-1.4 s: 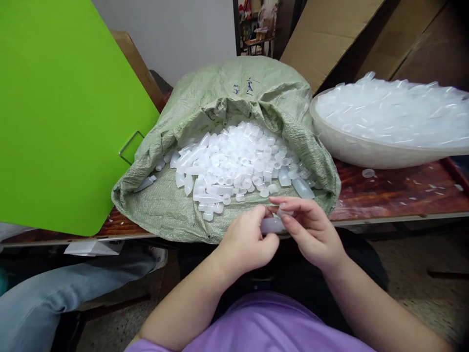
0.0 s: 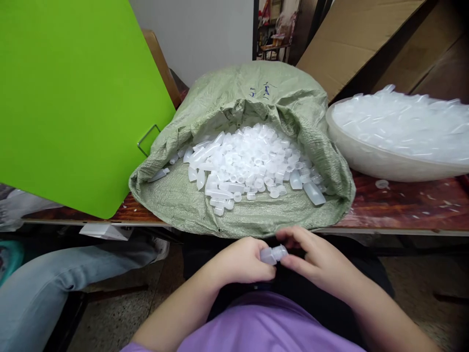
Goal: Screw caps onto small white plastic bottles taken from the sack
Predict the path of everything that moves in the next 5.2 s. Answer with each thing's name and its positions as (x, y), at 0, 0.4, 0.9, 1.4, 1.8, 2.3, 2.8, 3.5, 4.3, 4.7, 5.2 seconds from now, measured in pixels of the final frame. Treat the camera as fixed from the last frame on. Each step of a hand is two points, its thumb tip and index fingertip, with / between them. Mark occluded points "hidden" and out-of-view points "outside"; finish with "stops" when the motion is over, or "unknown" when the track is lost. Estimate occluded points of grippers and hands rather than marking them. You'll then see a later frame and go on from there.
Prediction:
small white plastic bottle: (267, 256) (267, 265) (268, 266) (269, 265) (270, 269) (266, 263) hidden hidden hidden hidden hidden
translucent plastic cap: (279, 253) (280, 266) (280, 267) (281, 268) (282, 268) hidden hidden hidden hidden hidden hidden
bunch of small white plastic bottles: hidden hidden hidden hidden hidden hidden hidden hidden (202, 150) (204, 148) (191, 151)
left hand: (270, 276)/(266, 271) (271, 287)/(267, 280) (271, 289)/(264, 281) (271, 279)/(274, 280) (273, 279)/(266, 279) (265, 264)/(263, 264) (261, 266)/(257, 234) (203, 161)/(190, 147) (200, 167)/(200, 141) (204, 160)/(205, 139) (192, 163)/(192, 142)
right hand: (278, 259)/(278, 249) (280, 271)/(276, 269) (276, 268)/(273, 264) (269, 251)/(281, 270) (272, 268)/(286, 272) (264, 249)/(274, 269) (292, 215)/(288, 218) (283, 207)/(281, 197) (283, 209)/(282, 200) stops

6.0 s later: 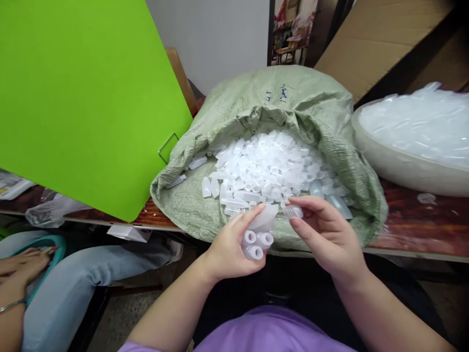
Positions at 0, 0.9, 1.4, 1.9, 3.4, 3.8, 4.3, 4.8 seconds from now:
translucent plastic cap: (294, 212) (319, 206) (307, 227) hidden (287, 214) (291, 207) (288, 209) (285, 212)
bunch of small white plastic bottles: (256, 243) (257, 231) (252, 241) (263, 250) (279, 240) stops
small white plastic bottle: (264, 218) (294, 203) (286, 219) (267, 221) (276, 213) (279, 209) (275, 209) (275, 211)
left hand: (262, 251)/(264, 204) (272, 242)/(249, 190) (264, 259)/(261, 215) (283, 281)/(280, 233) (270, 244)/(281, 231) (268, 243)/(278, 229) (268, 248)/(283, 220) (268, 247)/(281, 223)
right hand: (294, 220)/(290, 202) (318, 205)/(310, 194) (295, 237)/(303, 218) (282, 234)/(280, 222) (292, 223)/(275, 210) (292, 212)/(281, 205) (287, 215)/(279, 213) (286, 216)/(283, 206)

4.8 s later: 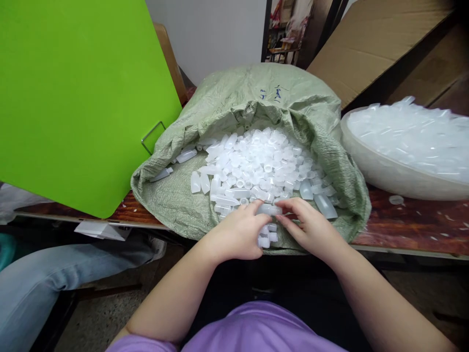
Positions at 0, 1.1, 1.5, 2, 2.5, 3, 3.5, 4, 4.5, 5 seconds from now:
translucent plastic cap: (276, 210) (273, 209) (270, 216) (265, 231) (294, 310) outside (342, 307) hidden hidden hidden
bunch of small white plastic bottles: (267, 236) (265, 236) (265, 235) (259, 266) outside outside outside outside (272, 279) (272, 285)
small white plastic bottle: (266, 209) (263, 209) (259, 211) (257, 231) (299, 348) outside (324, 329) hidden hidden hidden
translucent plastic cap: hidden hidden hidden hidden (277, 231) (314, 303) (360, 311) (334, 289) (313, 271) (297, 287)
left hand: (258, 246)/(272, 221) (258, 247)/(273, 220) (258, 245)/(272, 221) (258, 280)/(279, 246) outside outside outside outside (285, 302)/(281, 276) (270, 301)/(279, 281)
right hand: (277, 215)/(274, 204) (270, 212)/(280, 223) (263, 206)/(273, 226) (267, 207)/(270, 201) (275, 239)/(268, 225) (308, 309)/(298, 318) (337, 327)/(325, 314) (299, 252)/(297, 259) (312, 285)/(307, 261) (311, 299)/(294, 292)

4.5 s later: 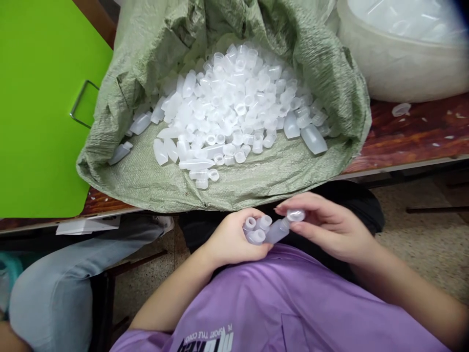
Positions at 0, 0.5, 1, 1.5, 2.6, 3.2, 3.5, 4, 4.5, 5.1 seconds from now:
bunch of small white plastic bottles: (259, 230) (259, 235) (261, 235) (260, 235) (256, 234) (248, 223) (256, 245) (249, 233) (256, 235) (258, 233)
translucent plastic cap: (295, 215) (283, 231) (286, 231) (279, 231) hidden hidden hidden hidden hidden hidden
translucent plastic cap: hidden hidden hidden hidden hidden hidden (265, 142) (275, 231) (279, 241) (280, 238)
left hand: (272, 247)/(268, 225) (259, 249)/(266, 230) (255, 247)/(263, 228) (256, 249)/(263, 230) (256, 247)/(260, 230) (252, 238)/(256, 226) (266, 268)/(262, 243) (263, 250)/(257, 233) (262, 259)/(263, 239) (266, 261)/(265, 238)
right hand: (296, 228)/(289, 208) (296, 239)/(280, 236) (286, 231)/(282, 229) (279, 232)/(280, 235) (266, 219)/(276, 235) (279, 201)/(276, 202) (272, 144)/(265, 144) (285, 237)/(266, 231) (281, 251)/(272, 242) (278, 239)/(280, 245)

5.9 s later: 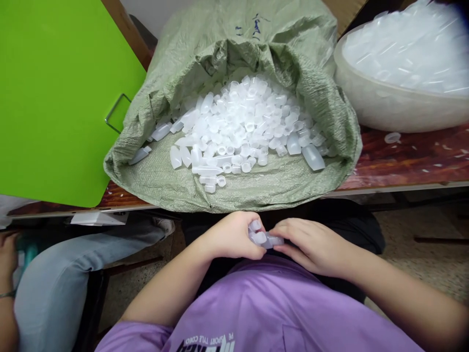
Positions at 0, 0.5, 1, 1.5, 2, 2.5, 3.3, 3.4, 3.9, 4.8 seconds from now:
bunch of small white plastic bottles: (258, 234) (258, 229) (255, 241) (250, 239) (245, 242) (254, 234) (258, 230) (259, 223) (237, 230) (254, 252)
translucent plastic cap: (277, 241) (269, 228) hidden hidden hidden hidden hidden hidden hidden hidden
translucent plastic cap: hidden hidden (262, 162) (272, 230) (275, 244) (277, 239) (270, 230) hidden hidden hidden
translucent plastic cap: hidden hidden hidden hidden hidden hidden hidden (280, 150) (275, 148) (262, 249)
left hand: (262, 255)/(263, 239) (254, 234)/(259, 226) (255, 259)/(263, 233) (266, 256)/(264, 233) (267, 257)/(268, 246) (273, 249)/(267, 237) (261, 235)/(267, 228) (256, 226)/(263, 218) (240, 240)/(248, 221) (250, 270)/(261, 273)
right hand: (277, 249)/(269, 239) (268, 237)/(264, 222) (260, 166)/(263, 156) (277, 237)/(264, 226) (275, 257)/(264, 250) (281, 248)/(277, 237) (270, 235)/(267, 225) (277, 226)/(273, 214) (276, 154)/(277, 141) (280, 259)/(260, 255)

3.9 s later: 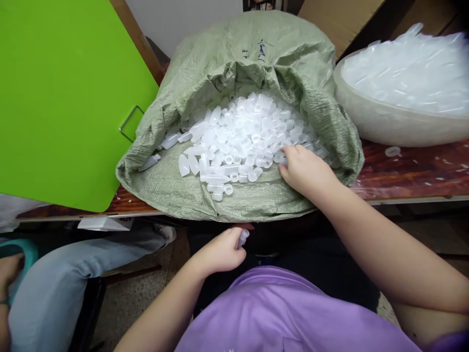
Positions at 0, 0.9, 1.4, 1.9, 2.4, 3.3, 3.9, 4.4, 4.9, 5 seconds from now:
bunch of small white plastic bottles: (243, 238) (262, 260) (254, 263) (262, 252) (256, 261) (263, 251) (269, 258) (259, 229) hidden hidden
translucent plastic cap: (281, 158) (272, 257) (270, 263) (279, 249) (273, 261) (285, 248) (282, 258) hidden hidden hidden
left hand: (246, 248)/(253, 230) (258, 279)/(270, 282) (257, 272)/(264, 291) (265, 265)/(273, 272) (261, 267)/(275, 284) (265, 256)/(289, 264) (275, 281)/(275, 269) (268, 252)/(266, 241) (252, 263)/(262, 239) (243, 249)/(256, 230)
right hand: (282, 163)/(283, 151) (289, 268)/(269, 263) (288, 278)/(266, 274) (278, 253)/(277, 253) (297, 271)/(273, 267) (290, 258)/(285, 253) (282, 269)/(282, 260) (279, 236)/(279, 224) (293, 198)/(287, 196) (282, 177)/(279, 172)

